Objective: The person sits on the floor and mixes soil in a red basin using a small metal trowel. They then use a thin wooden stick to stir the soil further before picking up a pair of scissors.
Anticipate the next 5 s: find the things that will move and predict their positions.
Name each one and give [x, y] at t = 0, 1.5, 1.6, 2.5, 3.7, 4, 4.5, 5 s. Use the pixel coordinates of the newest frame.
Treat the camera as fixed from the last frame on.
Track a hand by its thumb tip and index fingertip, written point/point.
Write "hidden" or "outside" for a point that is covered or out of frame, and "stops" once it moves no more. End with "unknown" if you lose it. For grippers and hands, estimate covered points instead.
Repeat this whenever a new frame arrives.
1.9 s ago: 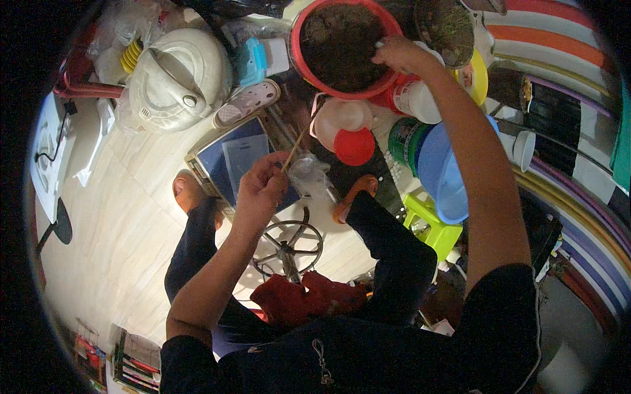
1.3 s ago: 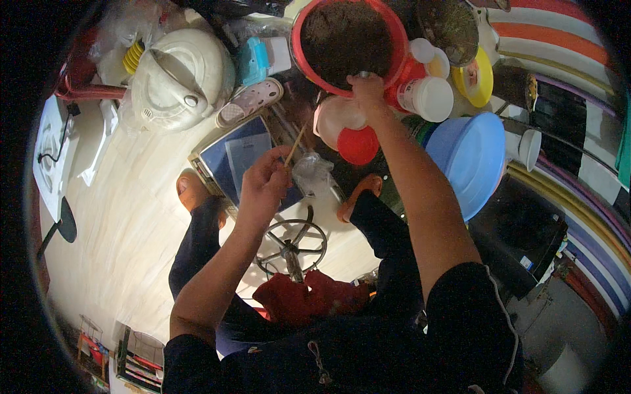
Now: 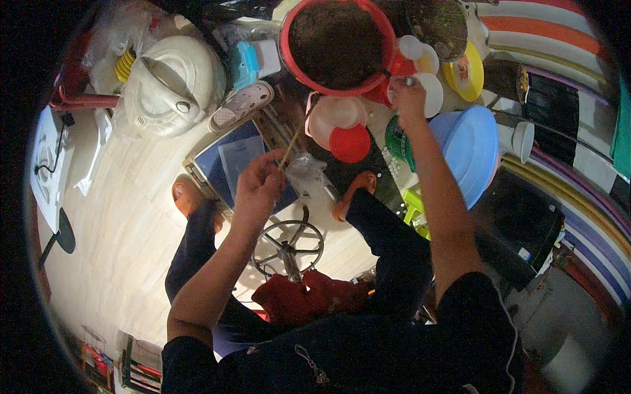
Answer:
metal trowel with silver-grey handle: [390, 76] [366, 103] [329, 111] [352, 77] [372, 80] [377, 79] [369, 80] [372, 83]
thin wooden stick: [290, 148] [289, 140] [287, 139] [279, 134] [331, 87] [335, 73] [325, 72] [325, 70]
left hand: [279, 171]/[284, 154] [280, 164]/[283, 150] [278, 163]/[282, 147] [270, 157]/[273, 144] [315, 101]/[307, 103] [318, 85]/[312, 89] [311, 84]/[302, 89] [310, 78]/[301, 83]
right hand: [392, 79]/[395, 77] [373, 77]/[371, 77] [345, 83]/[341, 83] [343, 78]/[347, 77] [366, 87]/[376, 82] [373, 86]/[384, 80] [367, 90]/[377, 84] [368, 94]/[380, 88]

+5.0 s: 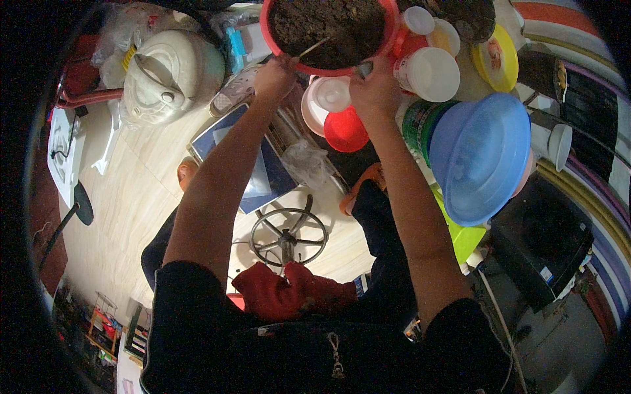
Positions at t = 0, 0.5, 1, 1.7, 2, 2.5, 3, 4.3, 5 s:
metal trowel with silver-grey handle: [357, 59] [373, 61] [334, 66] [259, 85] [270, 86] [249, 91] [240, 136] [212, 141] [211, 149]
metal trowel with dark grey handle: hidden hidden hidden hidden [330, 175] [357, 178] [370, 177] [371, 167] [339, 192]
clear plastic bag: [306, 163] [306, 163] [306, 163] [306, 163] [306, 163] [307, 167] [327, 175] [331, 187] [319, 187]
left hand: [294, 59]/[288, 65] [286, 67]/[285, 68] [284, 77]/[292, 75] [265, 107]/[272, 102] [263, 101]/[273, 99] [245, 110]/[253, 106] [239, 164]/[245, 148] [226, 163]/[234, 149] [229, 162]/[229, 142]
right hand: [353, 72]/[368, 64] [361, 65]/[374, 66] [340, 64]/[354, 56] [329, 194]/[324, 195] [332, 175]/[329, 175] [338, 169]/[344, 170] [355, 165]/[368, 170] [357, 169]/[364, 172] [338, 179]/[337, 180]

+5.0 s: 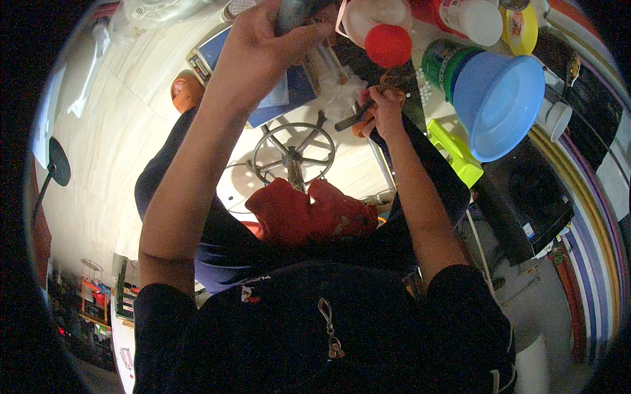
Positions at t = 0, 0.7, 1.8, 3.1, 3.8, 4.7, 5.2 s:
metal trowel with silver-grey handle: [298, 10] outside outside outside outside outside outside
metal trowel with dark grey handle: [369, 105] [410, 73] [412, 4] outside outside outside outside
clear plastic bag: [340, 100] [362, 101] stops
left hand: [331, 25]/[319, 10] [322, 18]/outside outside outside outside outside outside
right hand: [369, 92]/[368, 93] [418, 97]/[408, 84] [436, 20]/[441, 22] [453, 5]/[458, 9] [462, 14]/[464, 9] [464, 14]/[464, 11] [469, 16]/[475, 14]

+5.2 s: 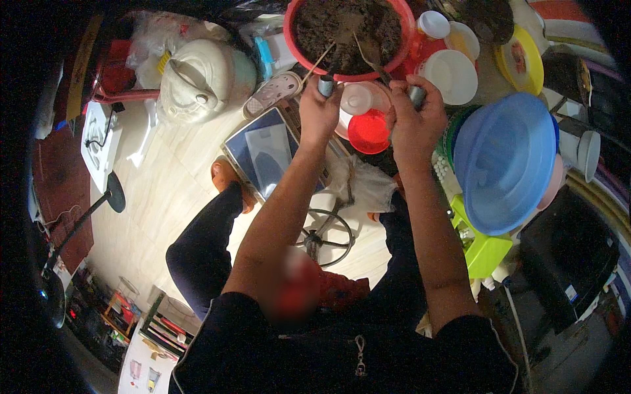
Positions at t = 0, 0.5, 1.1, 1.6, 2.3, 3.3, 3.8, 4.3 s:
metal trowel with silver-grey handle: [333, 59] [338, 74] [324, 71] [343, 80] [306, 77] [317, 70] [321, 78] [322, 80]
metal trowel with dark grey handle: [381, 73] [374, 75] [362, 87] [383, 70] [377, 77] [358, 79] stops
left hand: [342, 85]/[332, 80] [331, 102]/[324, 84] [326, 93]/[315, 76] [332, 105]/[321, 94] [286, 87]/[300, 92] [307, 84]/[318, 84] [308, 90]/[320, 93] [306, 90]/[319, 97]
right hand: [395, 87]/[403, 80] [380, 90]/[390, 83] [381, 89]/[386, 89] [387, 75]/[395, 76] [413, 85]/[407, 77] [383, 97]/[383, 89] [388, 97]/[389, 92] [386, 98]/[389, 94]

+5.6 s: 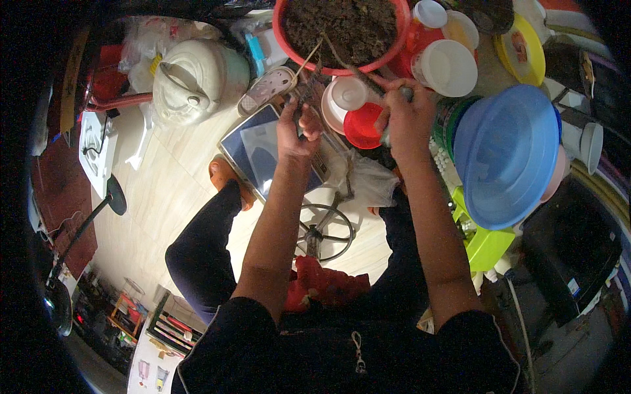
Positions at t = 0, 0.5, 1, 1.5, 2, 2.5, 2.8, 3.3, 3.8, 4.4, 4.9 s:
metal trowel with silver-grey handle: [310, 87] [298, 79] [313, 74] [309, 72] [300, 83] [299, 85] [299, 76] [312, 90] [310, 90] [302, 80] [310, 92]
metal trowel with dark grey handle: [362, 77] [356, 81] [372, 71] [370, 74] [360, 78] [369, 72] [346, 88] [366, 71] [356, 75] [361, 81] [384, 78]
left hand: [293, 100]/[305, 107] [285, 93]/[295, 103] [297, 90]/[294, 96] [291, 87]/[298, 97] [281, 103]/[293, 111] [280, 103]/[294, 110] [282, 97]/[295, 106] [291, 107]/[300, 118] [291, 110]/[300, 123] [285, 100]/[296, 111] [291, 121]/[300, 133]
right hand: [390, 90]/[391, 87] [387, 89]/[387, 87] [389, 89]/[392, 86] [396, 89]/[395, 85] [388, 89]/[386, 89] [398, 91]/[397, 88] [378, 97]/[379, 93] [387, 86]/[388, 85] [380, 92]/[383, 88] [392, 94]/[394, 91] [410, 86]/[406, 84]

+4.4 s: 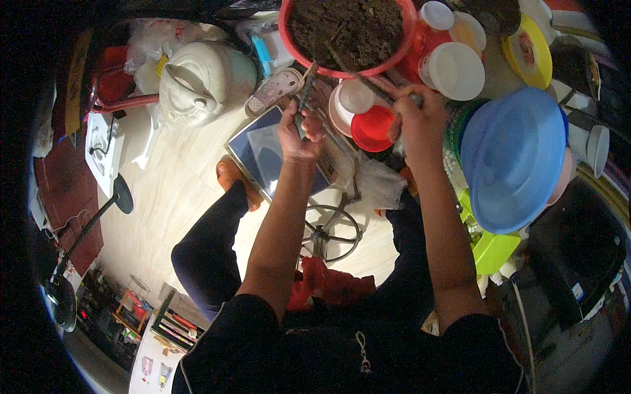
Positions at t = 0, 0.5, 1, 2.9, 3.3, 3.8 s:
metal trowel with silver-grey handle: [309, 82] [317, 94] [314, 96] [281, 182] [314, 226] [352, 167]
metal trowel with dark grey handle: [368, 84] [391, 81] [384, 70] [289, 183] [327, 226] [361, 167]
left hand: [291, 102]/[303, 113] [298, 123]/[307, 136] [296, 127]/[306, 140] [275, 208]/[285, 191] [310, 242]/[318, 229] [322, 246]/[329, 242]
right hand: [399, 97]/[401, 94] [417, 89]/[413, 87] [417, 90]/[406, 80] [286, 209]/[296, 194] [312, 232]/[322, 219] [348, 190]/[354, 186]

